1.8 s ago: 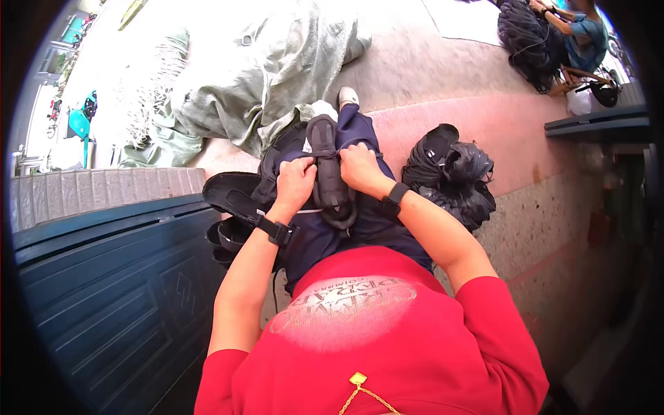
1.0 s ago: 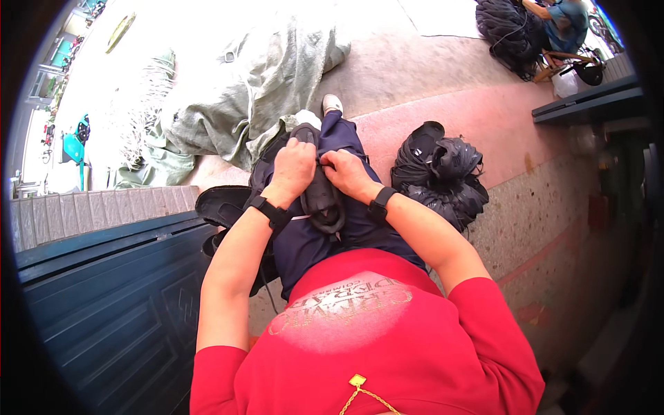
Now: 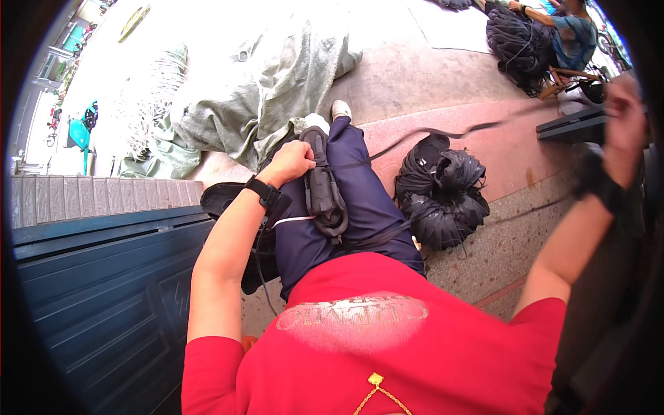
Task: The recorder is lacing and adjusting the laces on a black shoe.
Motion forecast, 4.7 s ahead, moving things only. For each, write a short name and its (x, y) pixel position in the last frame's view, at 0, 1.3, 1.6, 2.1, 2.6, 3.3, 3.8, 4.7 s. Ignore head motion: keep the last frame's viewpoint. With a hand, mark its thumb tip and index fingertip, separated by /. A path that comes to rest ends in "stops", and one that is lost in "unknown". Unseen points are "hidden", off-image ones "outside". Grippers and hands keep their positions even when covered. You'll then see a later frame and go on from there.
black shoelace: (384, 153) (310, 167) (308, 164) (381, 124) (347, 162) (318, 165) stops
left hand: (312, 165)/(308, 161) (301, 172)/(302, 169) (293, 169)/(293, 166) (312, 160)/(312, 153) (96, 177)/(94, 186) (299, 171)/(302, 177) (298, 183)/(301, 185) (305, 172)/(300, 173)

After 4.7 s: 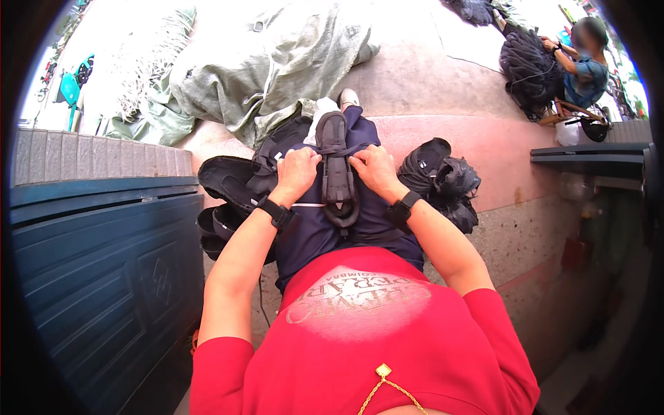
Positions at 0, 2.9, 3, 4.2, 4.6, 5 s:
black shoelace: (334, 151) (359, 171) (358, 170) (330, 155) (318, 156) (375, 160)
left hand: (319, 157)/(312, 157) (345, 161)/(346, 157) (345, 162)/(346, 158) (323, 148)/(320, 149) (311, 160)/(310, 159) (300, 151)/(299, 146)
right hand: (351, 161)/(356, 160) (373, 185)/(373, 179) (372, 185)/(373, 180) (332, 178)/(330, 170) (327, 169)/(328, 164) (548, 87)/(534, 100)

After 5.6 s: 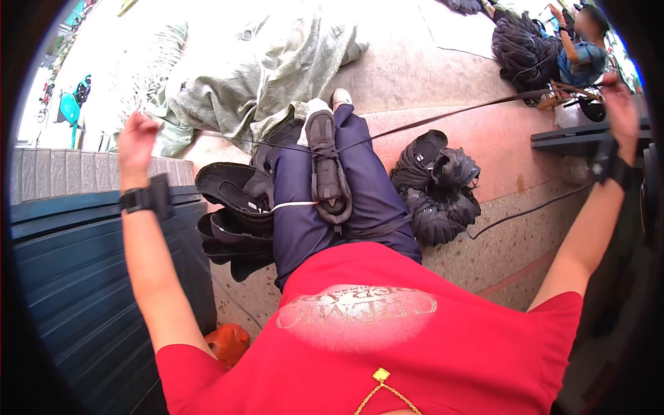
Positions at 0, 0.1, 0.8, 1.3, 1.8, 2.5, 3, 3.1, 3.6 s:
left hand: (136, 114)/(138, 121) (114, 143)/(114, 147) (303, 172)/(303, 172) (126, 148)/(129, 150) (298, 171)/(301, 167) (304, 169)/(303, 168) (315, 166)/(312, 166) stops
right hand: (606, 83)/(603, 77) (571, 84)/(568, 86) (349, 160)/(348, 158) (342, 164)/(342, 160) (340, 169)/(350, 167) stops

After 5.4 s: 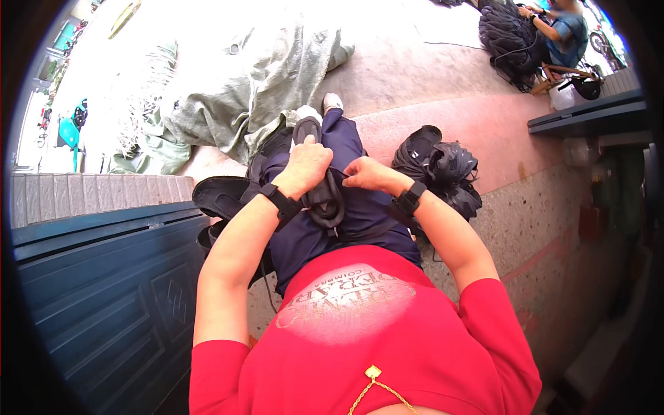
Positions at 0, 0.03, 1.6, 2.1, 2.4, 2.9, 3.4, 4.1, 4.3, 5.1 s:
black shoelace: (334, 170) (335, 170) (305, 159) (330, 156) (344, 159) (312, 167) stops
left hand: (324, 164)/(322, 161) (323, 164)/(322, 161) (287, 172)/(287, 171) (289, 169)/(291, 165) (309, 156)/(308, 159) (164, 127)/(167, 141) (222, 167)/(218, 170) (306, 178)/(305, 174) (306, 178)/(305, 173) (292, 174)/(288, 175)
right hand: (343, 180)/(343, 175) (346, 184)/(346, 181) (309, 179)/(310, 178) unknown

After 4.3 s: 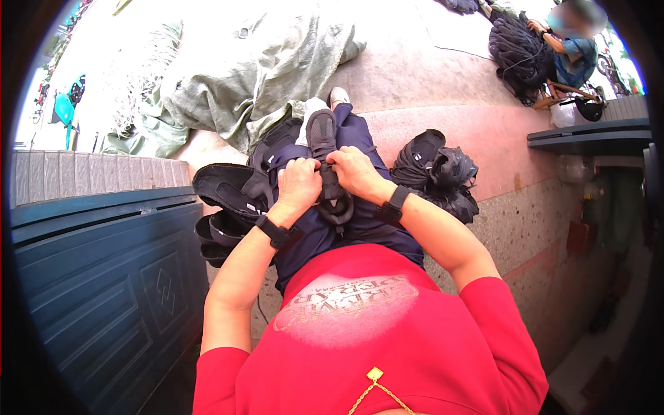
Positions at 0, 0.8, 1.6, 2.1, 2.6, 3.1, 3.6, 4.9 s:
left hand: (317, 172)/(315, 167) (305, 167)/(300, 168) (318, 166)/(322, 165) (316, 168)/(315, 174) (315, 165)/(313, 168) (317, 166)/(314, 171) (324, 165)/(317, 170) (322, 164)/(319, 160)
right hand: (336, 166)/(331, 163) (334, 172)/(333, 157) (342, 155)/(338, 160) (339, 154)/(335, 159) (337, 154)/(334, 159) (337, 156)/(333, 161) (338, 153)/(334, 159) (337, 149)/(334, 155)

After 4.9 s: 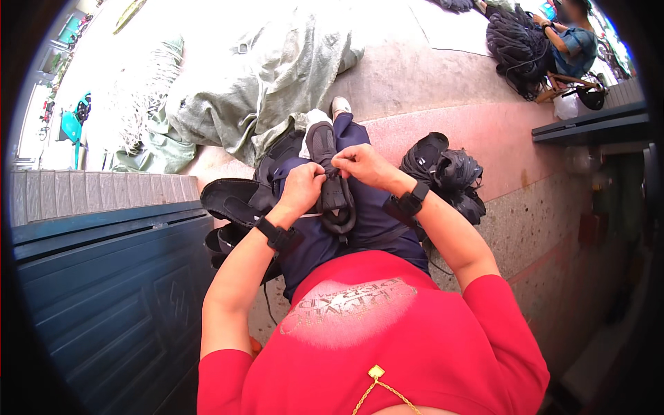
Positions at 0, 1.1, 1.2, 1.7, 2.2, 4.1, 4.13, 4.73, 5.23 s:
left hand: (323, 176)/(319, 172) (324, 168)/(319, 169) (309, 162)/(311, 165) (117, 195)/(119, 194) (298, 182)/(299, 182) (278, 172)/(271, 181) (276, 173)/(270, 182) (315, 178)/(312, 172) (321, 180)/(319, 179)
right hand: (335, 161)/(333, 167) (340, 179)/(341, 173) (347, 176)/(347, 172) (541, 185)/(539, 189) (342, 177)/(335, 167) (346, 148)/(348, 147) (348, 149)/(350, 150) (347, 173)/(357, 176) (340, 175)/(350, 177)

